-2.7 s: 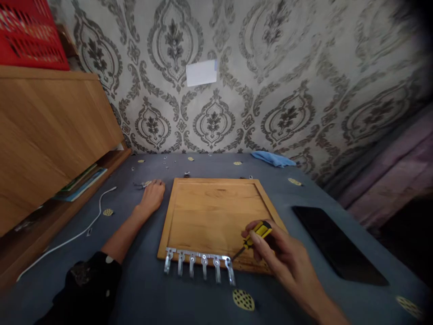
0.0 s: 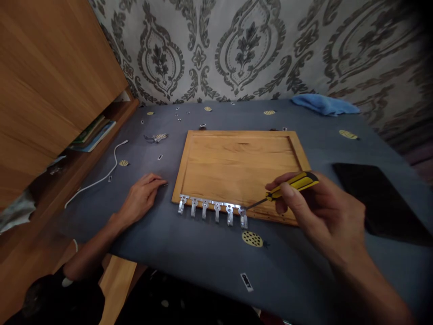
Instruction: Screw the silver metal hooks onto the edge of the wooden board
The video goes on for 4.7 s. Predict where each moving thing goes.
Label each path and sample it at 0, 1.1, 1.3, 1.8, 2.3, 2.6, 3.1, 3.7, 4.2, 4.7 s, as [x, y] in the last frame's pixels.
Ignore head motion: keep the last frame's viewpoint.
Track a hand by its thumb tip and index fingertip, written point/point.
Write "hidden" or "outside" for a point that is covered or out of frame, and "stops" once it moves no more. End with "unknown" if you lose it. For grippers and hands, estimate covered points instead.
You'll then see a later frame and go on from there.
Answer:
small silver screw: hidden [166, 198] [166, 197] [169, 204] [172, 211] [174, 216] [192, 231] [244, 208] stops
left hand: [156, 185]/[168, 183] [163, 198]/[164, 199] [163, 199]/[164, 199] [157, 207]/[160, 213] [166, 216]/[167, 223] [174, 218]/[169, 222] [188, 223]/[187, 234] [244, 206]/[240, 212] stops

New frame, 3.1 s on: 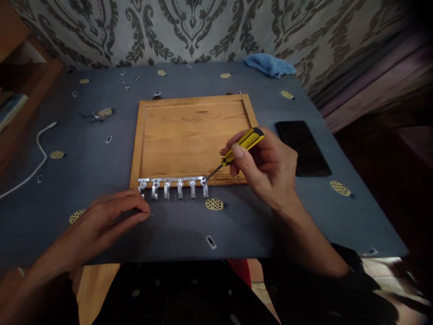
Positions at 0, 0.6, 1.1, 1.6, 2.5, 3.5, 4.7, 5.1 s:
yellow and black screwdriver: [235, 153] [237, 152] [238, 150] [238, 151] [237, 153] [248, 151] [231, 160] [230, 158]
small silver screw: [152, 215] [202, 178] [205, 179] [206, 179] [205, 180] [205, 180] hidden hidden
left hand: [144, 209]/[147, 219] [201, 176]/[198, 183] [204, 178]/[203, 182] [206, 177]/[202, 183] [211, 194]/[208, 172] [209, 198]/[208, 170] stops
right hand: [229, 147]/[229, 150] [229, 148]/[228, 150] [229, 148]/[228, 150] [230, 146]/[229, 153] [231, 148]/[229, 152] [242, 144]/[239, 144] [232, 160]/[226, 147] [227, 157]/[222, 153]

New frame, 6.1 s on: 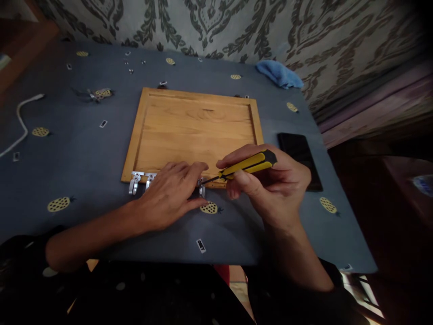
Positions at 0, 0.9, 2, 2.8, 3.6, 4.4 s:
yellow and black screwdriver: [238, 169] [242, 169] [237, 168] [237, 171] [253, 167] [239, 170]
right hand: [228, 171]/[226, 164] [228, 171]/[233, 167] [234, 172]/[227, 154] [224, 177]/[231, 163] [256, 165]/[249, 150] [233, 168]/[231, 162]

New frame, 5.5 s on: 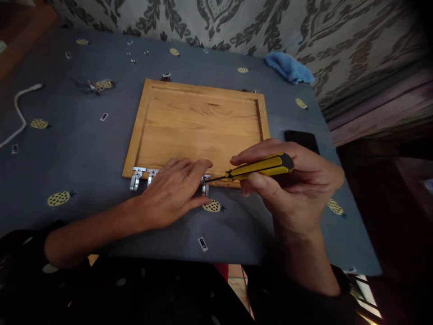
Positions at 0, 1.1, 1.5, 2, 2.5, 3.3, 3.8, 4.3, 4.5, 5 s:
yellow and black screwdriver: [248, 171] [249, 169] [272, 156] [254, 166] [254, 169] [248, 167] [250, 167] [249, 167] [249, 161] [247, 160]
right hand: [241, 173]/[242, 158] [244, 173]/[247, 157] [277, 148]/[282, 149] [251, 160]/[258, 160] [253, 162]/[254, 158] [257, 164]/[250, 146] [243, 162]/[260, 155] [248, 163]/[250, 161] [250, 152]/[254, 153] [245, 150]/[241, 152]

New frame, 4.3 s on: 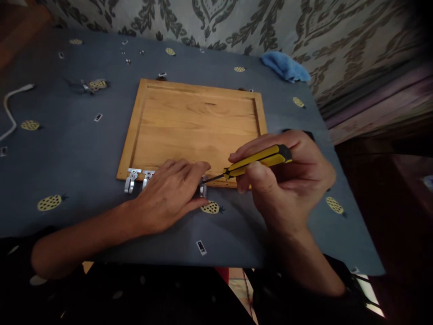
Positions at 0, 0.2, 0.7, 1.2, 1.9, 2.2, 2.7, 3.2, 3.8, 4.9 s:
yellow and black screwdriver: [247, 166] [247, 160] [244, 158] [243, 155] [243, 155] [241, 158] [243, 161] [244, 162] [246, 162] [254, 152]
right hand: [246, 162]/[248, 160] [247, 150]/[252, 152] [243, 148]/[238, 151] [240, 148]/[232, 140] [241, 150]/[233, 142] [238, 156]/[234, 147] [246, 159]/[234, 142] [249, 165]/[236, 144] [250, 162]/[240, 140] [260, 138]/[260, 138]

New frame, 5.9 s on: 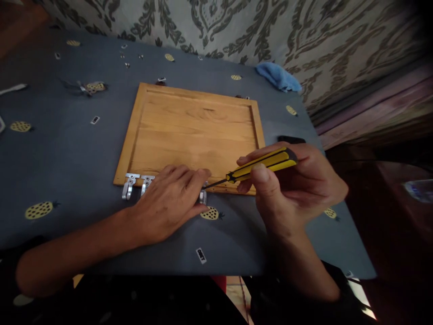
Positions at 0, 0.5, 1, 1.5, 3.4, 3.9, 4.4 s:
yellow and black screwdriver: [249, 171] [248, 181] [244, 183] [247, 183] [251, 185] [247, 191] [243, 198]
right hand: [249, 164]/[256, 159] [233, 182]/[241, 171] [243, 192]/[242, 157] [239, 187]/[246, 168] [241, 180]/[243, 173] unknown

